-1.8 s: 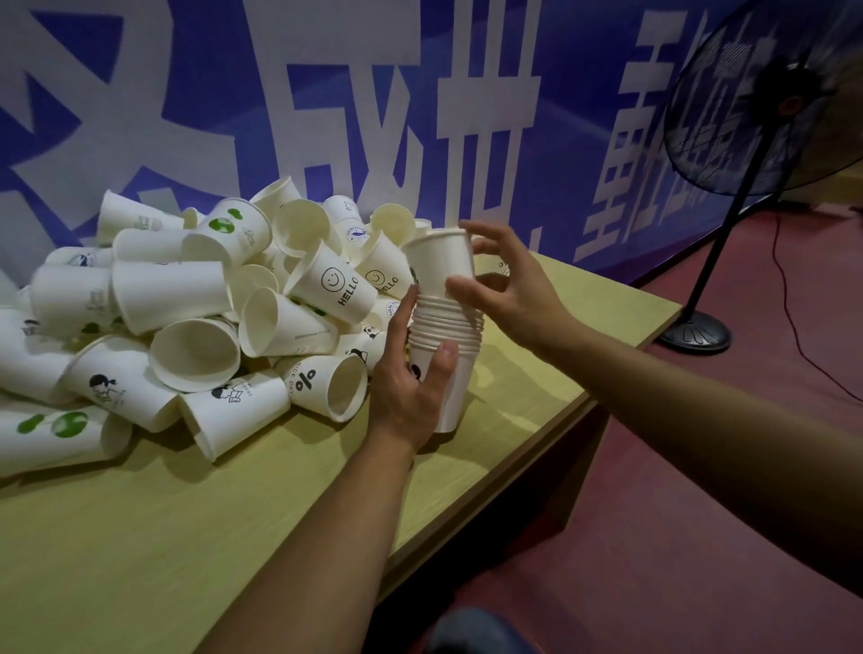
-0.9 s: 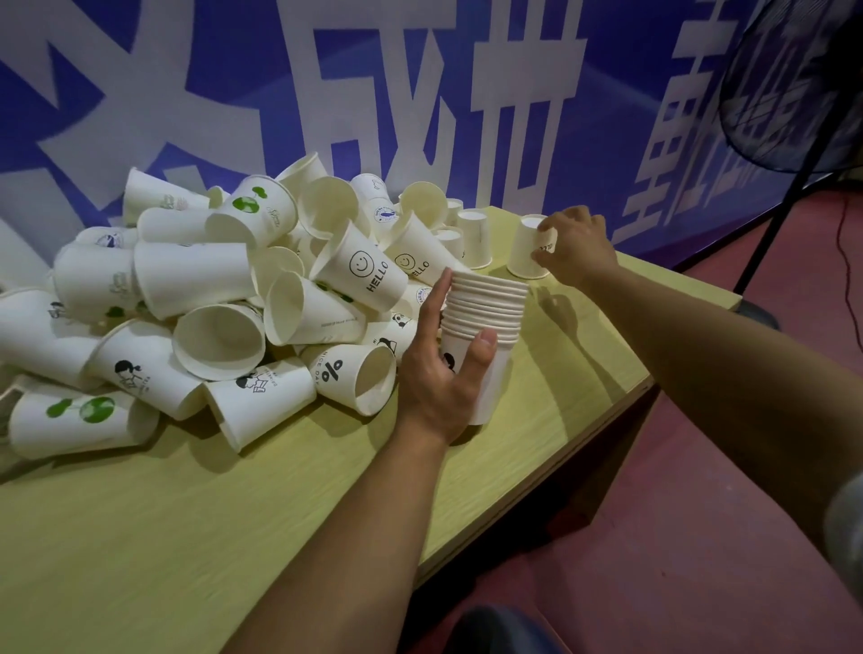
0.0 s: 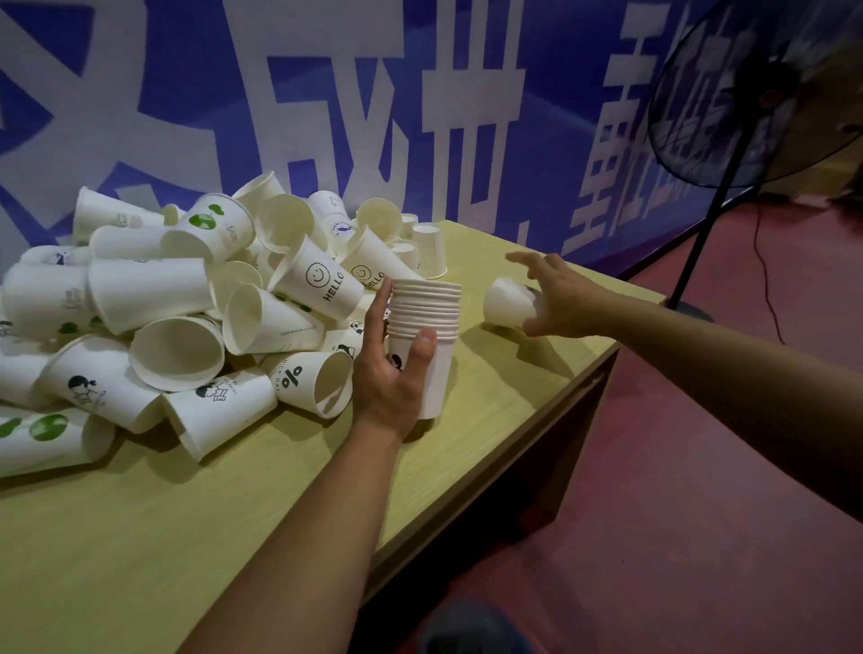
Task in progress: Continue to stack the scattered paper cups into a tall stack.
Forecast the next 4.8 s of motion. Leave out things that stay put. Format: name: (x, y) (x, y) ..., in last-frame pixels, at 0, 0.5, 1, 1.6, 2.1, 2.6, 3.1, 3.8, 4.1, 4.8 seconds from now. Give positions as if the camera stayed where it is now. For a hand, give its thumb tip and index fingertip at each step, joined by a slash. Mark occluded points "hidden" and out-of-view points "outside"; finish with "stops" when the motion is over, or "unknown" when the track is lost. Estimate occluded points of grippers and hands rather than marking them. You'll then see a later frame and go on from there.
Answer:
tall stack of white paper cups: (421, 348) (435, 357) (422, 354) (377, 347) (387, 346) (402, 350) (362, 366) (322, 398) (324, 399) (325, 411)
plain white paper cup: (511, 303) (509, 245) (422, 286) hidden hidden hidden hidden hidden hidden hidden
smiley HELLO paper cup: (375, 264) (375, 264) (375, 264) (375, 264) (367, 258) (416, 201) (366, 291) hidden hidden hidden
paper cup with blue logo: hidden hidden hidden hidden hidden hidden hidden (452, 287) (460, 295) (374, 247)
left hand: (427, 326)/(387, 276) (444, 341)/(405, 281) (434, 335)/(384, 278) (365, 311)/(313, 285) (381, 315)/(326, 283) (408, 317)/(355, 273) (369, 332)/(305, 269) (324, 374)/(271, 311) (324, 372)/(268, 310) (328, 378)/(269, 312)
right hand: (520, 330)/(509, 258) (508, 263)/(528, 194) (453, 284)/(440, 266) (406, 265)/(408, 219) (365, 279)/(361, 215) (408, 219)/(439, 151) (414, 273)/(396, 268) (441, 292)/(442, 261) (443, 294)/(449, 261) (375, 252)/(401, 187)

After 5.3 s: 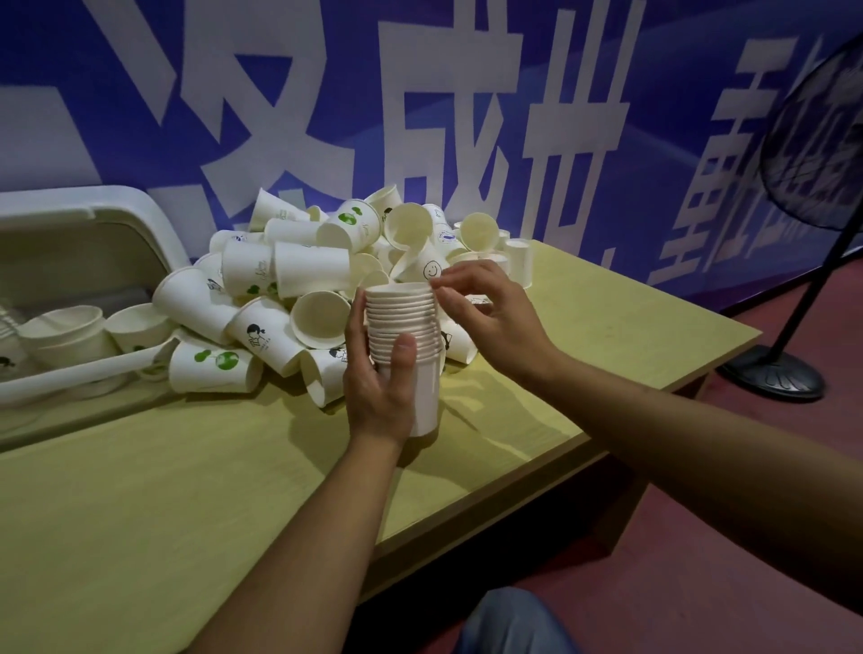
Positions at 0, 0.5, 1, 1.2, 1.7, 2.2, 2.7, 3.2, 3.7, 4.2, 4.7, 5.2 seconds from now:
tall stack of white paper cups: (405, 359) (395, 358) (404, 360) (417, 366) (414, 369) (413, 361) (327, 400) (335, 421) (346, 427) (347, 426) (202, 455) (133, 486)
smiley HELLO paper cup: (426, 267) (430, 270) (465, 244) (454, 224) (407, 274) (410, 286) hidden hidden hidden hidden hidden hidden
paper cup with percent sign: (406, 361) (406, 361) (406, 361) (406, 361) (406, 361) (406, 361) (406, 361) (428, 330) (378, 301) (358, 326) hidden hidden
paper cup with reading girl print: (328, 373) (328, 373) (328, 373) (328, 373) (328, 373) (328, 373) (328, 373) (328, 373) (328, 373) (328, 373) (328, 373) (308, 424)
left hand: (407, 336)/(365, 290) (395, 329)/(349, 291) (404, 334)/(360, 291) (426, 339)/(383, 289) (415, 341)/(379, 294) (413, 334)/(373, 290) (318, 373)/(277, 318) (329, 398)/(290, 336) (335, 401)/(301, 333) (336, 397)/(306, 336) (176, 455)/(147, 371) (108, 471)/(62, 399)
right hand: (443, 289)/(434, 280) (420, 289)/(429, 227) (457, 257)/(479, 198) (451, 232)/(487, 175) (426, 272)/(433, 236) (458, 298)/(438, 273) (414, 390)/(416, 331) (438, 345)/(449, 290) (410, 273)/(392, 220) (353, 322)/(313, 303) (339, 381)/(318, 348) (290, 458)/(244, 387)

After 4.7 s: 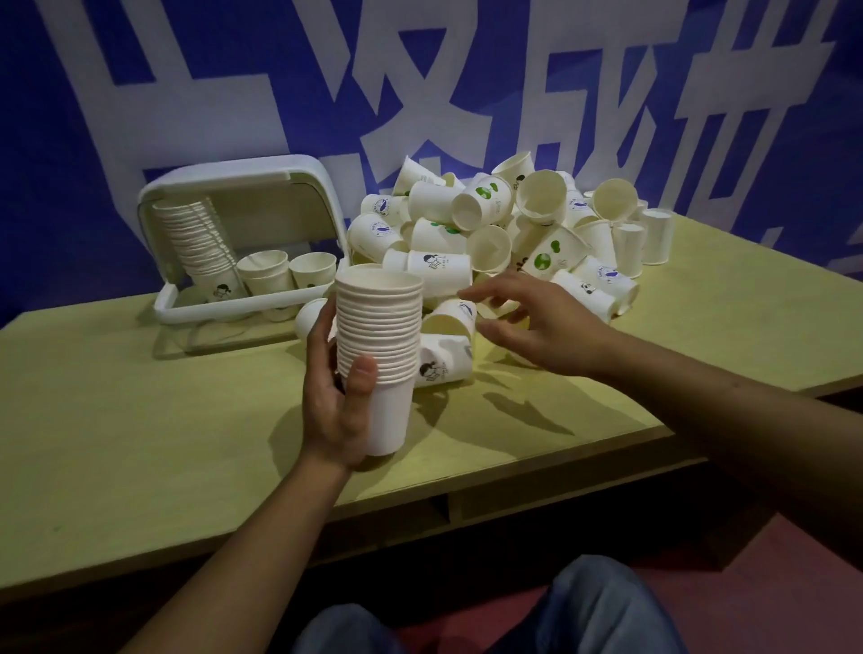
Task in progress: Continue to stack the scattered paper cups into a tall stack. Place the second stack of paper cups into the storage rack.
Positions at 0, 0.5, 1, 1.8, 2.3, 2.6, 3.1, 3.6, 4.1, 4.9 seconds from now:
tall stack of white paper cups: (378, 359) (332, 374) (377, 372) (208, 368) (197, 232) (206, 187) (254, 248) (252, 247) (258, 238) (255, 240)
paper cup with reading girl print: (441, 360) (404, 372) (405, 224) hidden hidden hidden hidden hidden hidden hidden
left hand: (371, 348)/(339, 293) (323, 354)/(286, 306) (371, 352)/(343, 296) (197, 345)/(149, 310) (223, 232)/(130, 204) (247, 212)/(169, 186) (277, 258)/(221, 244) (277, 253)/(217, 242) (285, 235)/(236, 237) (287, 231)/(252, 235)
right hand: (477, 321)/(460, 292) (425, 385)/(394, 321) (434, 239)/(470, 167) (286, 333)/(277, 293) (314, 367)/(296, 357) (311, 363)/(297, 356) (310, 364)/(294, 360) (311, 365)/(295, 365) (310, 371)/(294, 370) (330, 349)/(311, 344)

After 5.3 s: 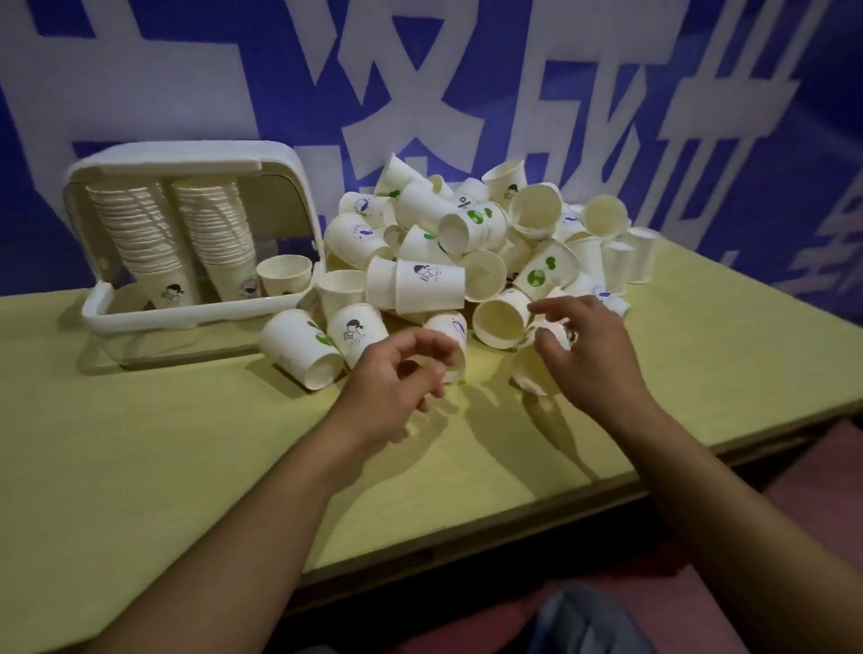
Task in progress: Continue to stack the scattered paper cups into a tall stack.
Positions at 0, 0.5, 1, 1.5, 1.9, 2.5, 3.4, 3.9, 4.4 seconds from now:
paper cup with green globe print: (541, 360) (541, 355) (453, 375) (394, 361) (403, 375) (418, 381) (377, 358) (384, 361) (388, 361)
nested pair of paper cups with girl print: (417, 286) (417, 286) (417, 286) (414, 285) (429, 273) (434, 290) (380, 306) hidden hidden
left hand: (440, 363)/(455, 347) (444, 396)/(457, 380) (482, 416)/(459, 321) (401, 336)/(386, 295) (417, 351)/(410, 314) (439, 359)/(396, 280) (400, 335)/(358, 291) stops
right hand: (539, 330)/(526, 308) (520, 356)/(539, 328) (443, 350)/(472, 298) (438, 305)/(426, 261) (443, 297)/(437, 230) (436, 313)/(455, 240) (451, 334)/(444, 304) (436, 350)/(453, 338) (435, 362)/(447, 340)

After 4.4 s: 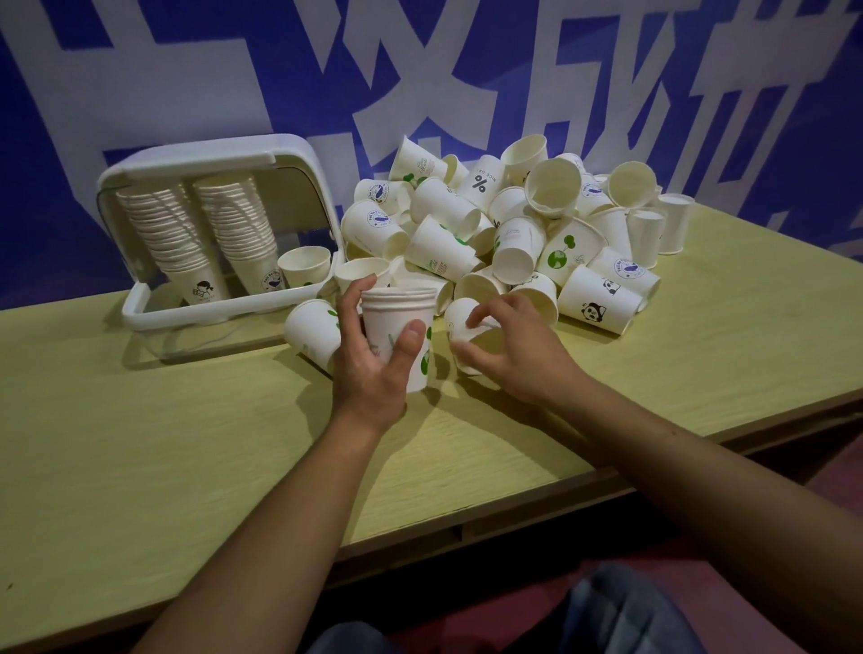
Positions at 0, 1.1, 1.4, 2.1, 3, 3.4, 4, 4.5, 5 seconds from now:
paper cup with green globe print: (399, 345) (422, 361) (295, 361) (331, 395) (277, 372) (213, 359) (270, 371) (314, 386) (293, 375)
paper cup with blue logo: (473, 336) (410, 317) hidden hidden hidden hidden hidden hidden hidden
paper cup with reading girl print: (354, 324) (354, 324) (354, 324) (346, 291) (245, 304) hidden hidden hidden hidden
paper cup with green globe print: (314, 333) (314, 333) (314, 333) (314, 333) (278, 356) (266, 363) (343, 300) (357, 279) (280, 310)
left hand: (418, 321)/(375, 273) (436, 328)/(411, 259) (296, 336)/(262, 276) (337, 377)/(332, 316) (267, 345)/(226, 287) (198, 328)/(134, 294) (257, 345)/(220, 293) (321, 368)/(301, 303) (295, 348)/(254, 286)
right hand: (454, 345)/(466, 323) (443, 311)/(423, 279) (397, 286)/(401, 258) (381, 315)/(403, 238) (333, 347)/(322, 297) (293, 385)/(286, 347) (361, 331)/(401, 243) (366, 316)/(421, 232) (345, 353)/(327, 299)

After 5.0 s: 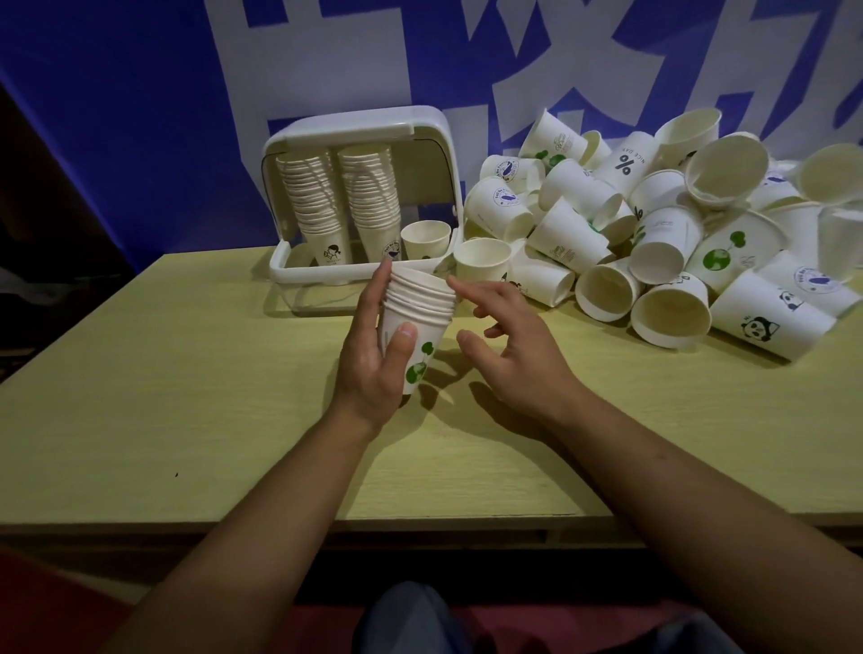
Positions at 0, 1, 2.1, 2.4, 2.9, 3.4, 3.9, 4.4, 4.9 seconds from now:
paper cup with green globe print: (411, 345) (499, 326) (458, 309) (431, 296) (424, 295) (497, 330) (475, 316) (475, 318) (482, 322)
white paper cup with green print: (569, 236) (557, 235) (461, 240) hidden hidden hidden hidden hidden hidden
white paper cup with black print: (481, 263) (481, 263) (481, 263) (481, 263) (510, 249) (606, 213) (500, 232) hidden hidden
paper cup with reading girl print: hidden hidden (566, 234) (566, 234) (566, 234) (566, 234) (566, 234) (558, 239) (560, 212)
left hand: (416, 320)/(388, 254) (507, 293)/(495, 243) (459, 267)/(425, 220) (429, 259)/(394, 230) (418, 255)/(382, 231) (514, 303)/(496, 245) (481, 278)/(451, 221) (483, 278)/(451, 228) (494, 284)/(467, 230)
right hand: (460, 332)/(451, 275) (556, 259)/(561, 194) (499, 259)/(493, 229) (474, 284)/(522, 232) (493, 262)/(552, 206) (590, 219)/(653, 181) (530, 259)/(531, 227) (556, 262)/(592, 217) (549, 232)/(614, 177)

